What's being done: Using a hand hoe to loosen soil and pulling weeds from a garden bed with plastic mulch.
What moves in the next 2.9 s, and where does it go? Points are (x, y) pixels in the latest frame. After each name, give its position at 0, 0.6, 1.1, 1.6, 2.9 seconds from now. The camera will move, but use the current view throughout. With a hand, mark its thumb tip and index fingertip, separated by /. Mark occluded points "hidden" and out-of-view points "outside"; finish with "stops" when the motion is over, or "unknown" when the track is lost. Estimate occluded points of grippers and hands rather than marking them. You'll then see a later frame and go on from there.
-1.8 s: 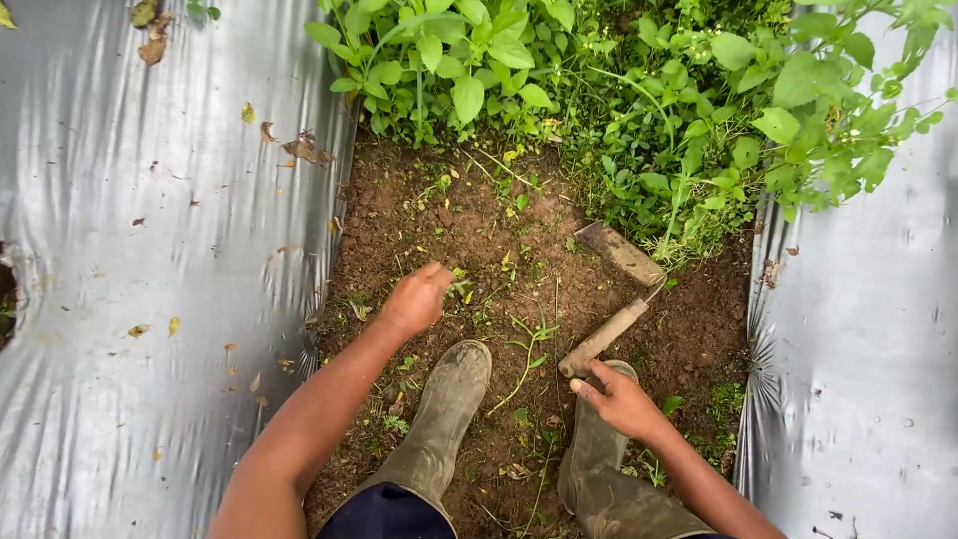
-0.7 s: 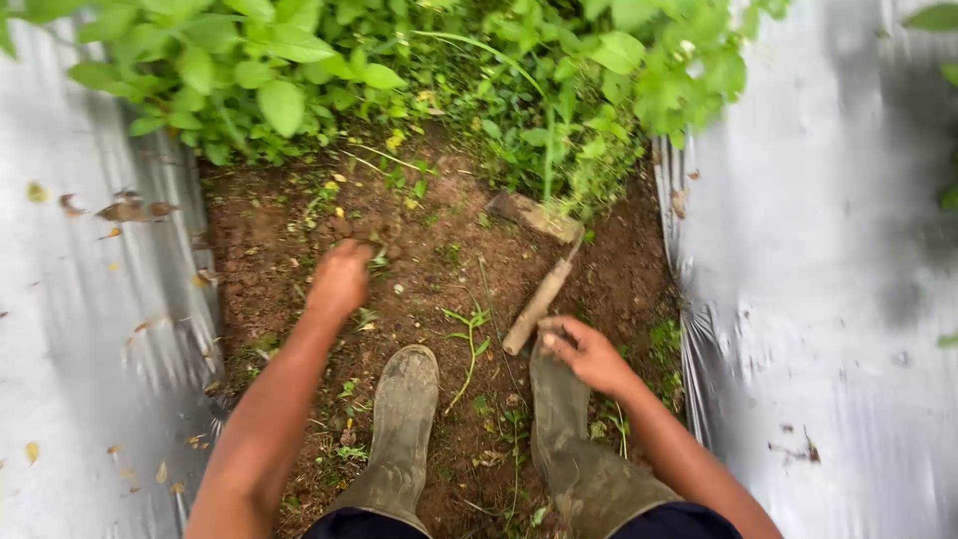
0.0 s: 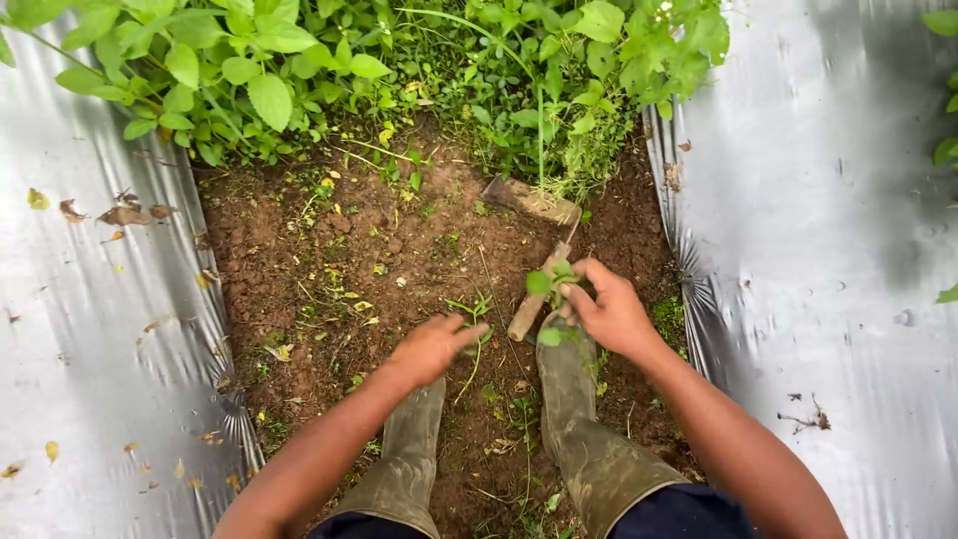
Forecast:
broad-leaved weed sprig with long stem: (554, 296) (495, 259) (495, 259) (512, 264) (450, 266)
thin weed sprig with narrow leaves: (477, 322) (473, 291) (464, 311) (488, 302) (452, 290)
left hand: (438, 350)/(476, 332) (464, 342)/(474, 338) (450, 337)/(478, 325) (488, 341)/(506, 337) (463, 331)/(495, 309)
right hand: (569, 286)/(562, 283) (538, 341)/(553, 326) (612, 336)/(598, 327) (545, 332)/(542, 321) (531, 307)/(538, 278)

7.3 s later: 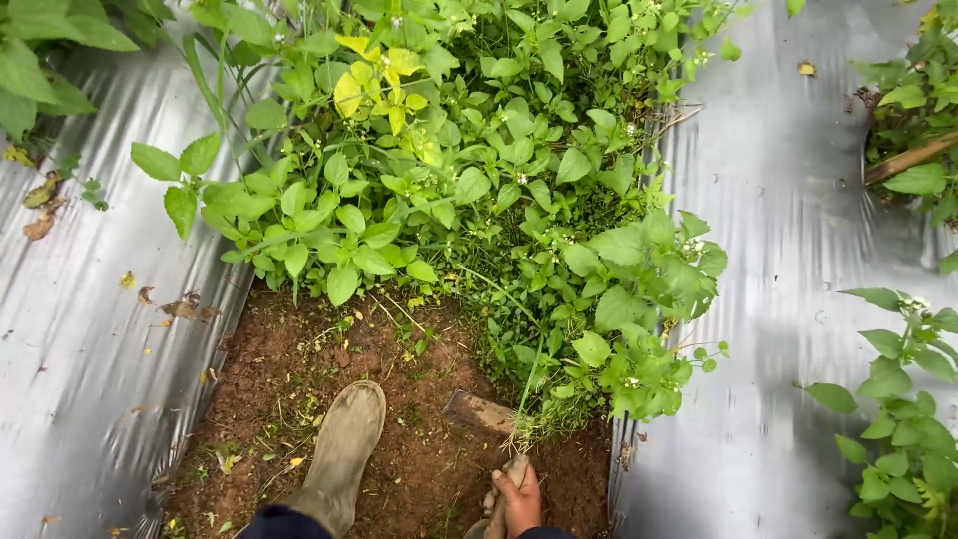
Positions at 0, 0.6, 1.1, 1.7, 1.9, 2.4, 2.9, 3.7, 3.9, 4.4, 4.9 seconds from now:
hand hoe with wooden handle: (513, 457) (629, 469) outside (804, 518) (783, 474) (680, 359) (674, 328) (654, 341) (655, 349) (644, 377) (658, 388)
bunch of tall white-flowered weeds: (641, 307) (641, 307) (641, 307) (641, 307) (637, 282) (487, 299) (478, 314) (484, 333) stops
left hand: (293, 494)/(295, 497) (239, 389)/(235, 398) (407, 347)/(418, 355) (631, 479)/(700, 470) (626, 399)/(682, 359) (589, 349)/(594, 311) (584, 350)/(588, 316) (583, 354)/(580, 338) (571, 356)/(573, 356) (565, 359)/(567, 366) (558, 371)/(564, 376)
right hand: (496, 470)/(506, 469) (618, 503)/(629, 489) outside (764, 504)/(780, 514) (739, 452)/(757, 461) (653, 365)/(668, 362) (649, 336)/(660, 335) (632, 359)/(638, 352) (639, 365)/(645, 358) (631, 393)/(640, 385) (635, 406)/(646, 398)

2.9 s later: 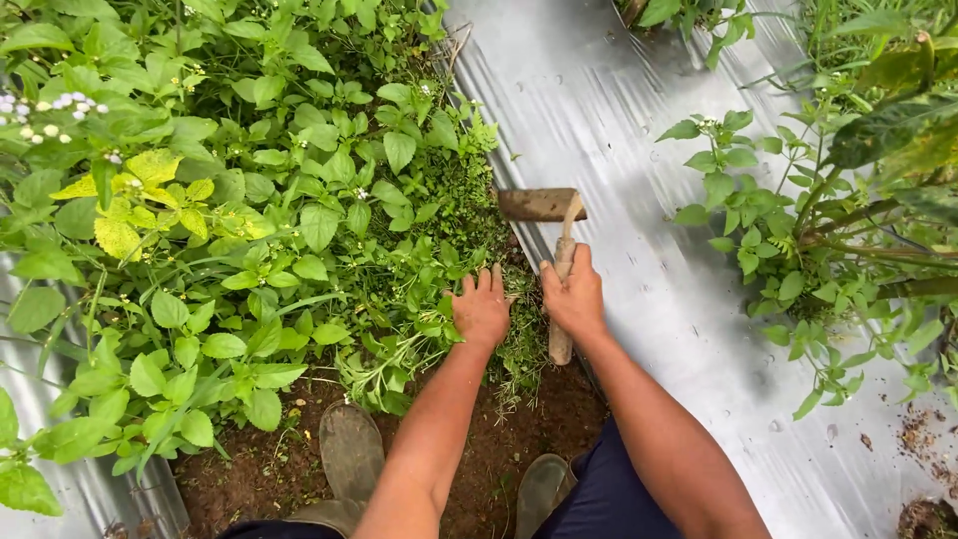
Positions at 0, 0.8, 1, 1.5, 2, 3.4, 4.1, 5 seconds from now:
hand hoe with wooden handle: (564, 247) (556, 267) (561, 273) (566, 299) (582, 301) (602, 336) (591, 343) (594, 265)
bunch of tall white-flowered weeds: (407, 341) (424, 355) (420, 359) (420, 358) (421, 352) (455, 315) (448, 309) (369, 307)
left hand: (510, 301)/(495, 271) (511, 307)/(501, 294) (503, 314)/(505, 311) (500, 318)/(505, 321) (501, 331)/(508, 331) (534, 368)/(521, 345) (507, 366)/(508, 359) (497, 334)/(468, 277)
right hand: (551, 266)/(558, 259) (550, 292)/(551, 283) (558, 293)/(558, 285) (565, 317)/(567, 306) (574, 327)/(578, 314) (591, 359)/(604, 350) (582, 365)/(595, 355) (583, 314)/(597, 291)

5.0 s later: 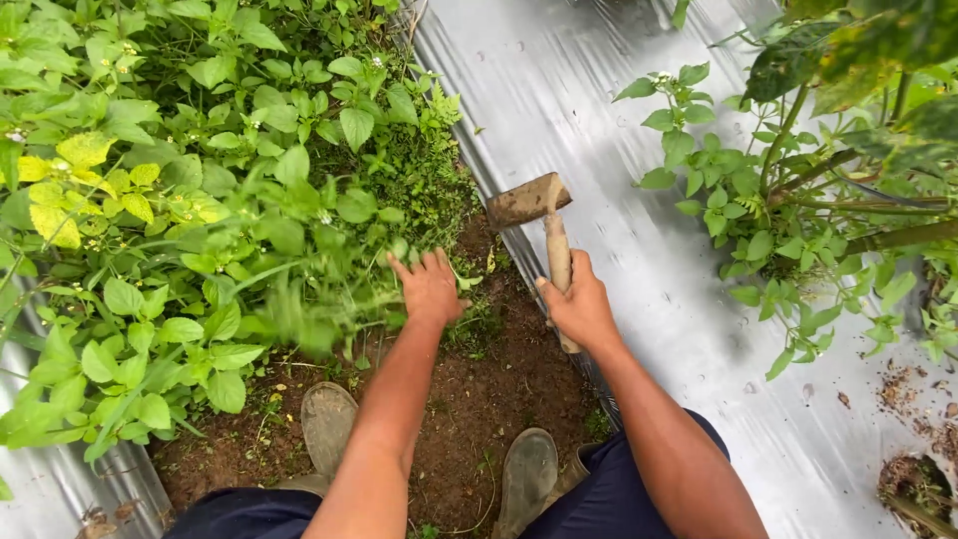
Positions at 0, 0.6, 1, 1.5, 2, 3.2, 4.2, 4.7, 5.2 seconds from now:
hand hoe with wooden handle: (555, 234) (513, 207) (506, 210) (477, 245) (488, 234) (512, 281) (519, 297) (483, 239) (471, 240)
bunch of tall white-flowered weeds: (329, 284) (370, 319) (374, 328) (374, 344) (374, 353) (367, 362) (360, 359) (352, 314) (351, 310)
left hand: (467, 309)/(436, 254) (471, 311)/(439, 268) (471, 313)/(442, 281) (466, 318)/(444, 291) (448, 323)/(453, 307) (450, 341)/(461, 333) (441, 370)/(442, 359) (437, 325)/(441, 283) (434, 315)/(437, 301)
right hand: (545, 283)/(560, 261) (502, 255)/(515, 244) (494, 259)/(508, 250) (481, 283)/(493, 271) (489, 277)/(504, 266) (511, 332)/(525, 318) (524, 341)/(536, 327) (485, 283)/(499, 273) (475, 281)/(484, 270)

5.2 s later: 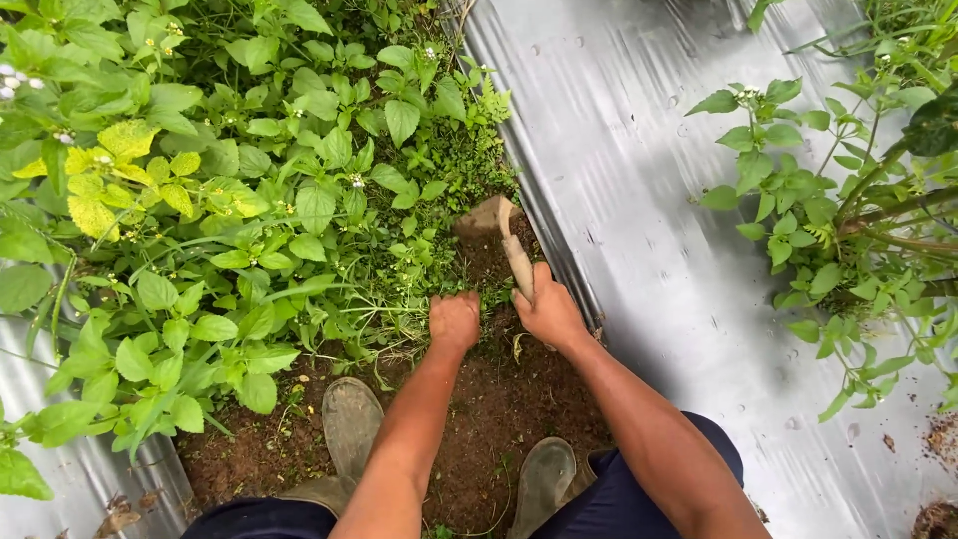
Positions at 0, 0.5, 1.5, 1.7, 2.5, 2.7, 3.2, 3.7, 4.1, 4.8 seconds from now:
hand hoe with wooden handle: (515, 252) (515, 271) (527, 293) (535, 295) (532, 327) (540, 299) (511, 325) (488, 385) (537, 334) (519, 387)
bunch of tall white-flowered weeds: (382, 310) (384, 320) (391, 352) (393, 362) (380, 367) (377, 369) (365, 383) (360, 383) (372, 372) (358, 361)
left hand: (466, 320)/(469, 306) (470, 322)/(473, 316) (477, 369)/(478, 367) (478, 378)/(480, 373) (468, 386)/(470, 379) (467, 387)/(469, 380) (457, 383)/(459, 374) (460, 380)/(463, 366) (464, 386)/(466, 381) (444, 384)/(447, 382)
right hand: (517, 295)/(526, 283) (522, 313)/(530, 300) (534, 336)/(545, 322) (539, 347)/(550, 332) (543, 371)/(554, 352) (541, 350)/(556, 336) (525, 373)/(533, 351) (518, 425)/(517, 407) (538, 391)/(548, 373) (478, 395)/(492, 400)

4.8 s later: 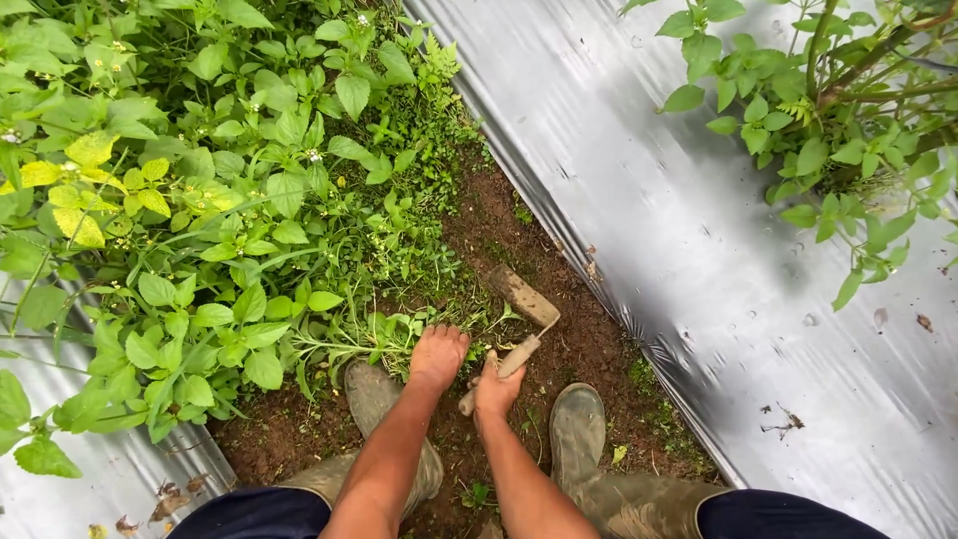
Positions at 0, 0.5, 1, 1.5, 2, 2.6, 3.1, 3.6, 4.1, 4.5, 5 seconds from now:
hand hoe with wooden handle: (527, 344) (521, 367) (524, 363) (507, 344) (508, 326) (499, 335) (487, 330) (500, 348) (498, 366) (491, 384) (498, 377)
bunch of tall white-flowered weeds: (367, 344) (358, 355) (358, 362) (350, 363) (349, 366) (340, 372) (336, 377) (337, 381) (361, 352) (342, 361) (337, 372)
left hand: (453, 354)/(457, 352) (440, 361)/(445, 356) (434, 361)/(441, 349) (428, 355)/(432, 346) (425, 354)/(430, 346) (416, 354)/(418, 345) (418, 363)/(420, 352) (422, 365)/(425, 355) (442, 358)/(451, 348) (419, 361)/(420, 360) (406, 363)/(407, 363)
right hand: (486, 358)/(503, 361) (483, 373)/(496, 378) (487, 375)/(499, 377) (467, 364)/(479, 365) (472, 342)/(489, 344) (461, 342)/(476, 347) (457, 351)/(470, 351) (475, 374)/(487, 372) (473, 393)/(483, 393) (464, 409)/(476, 411) (456, 390)/(469, 391)

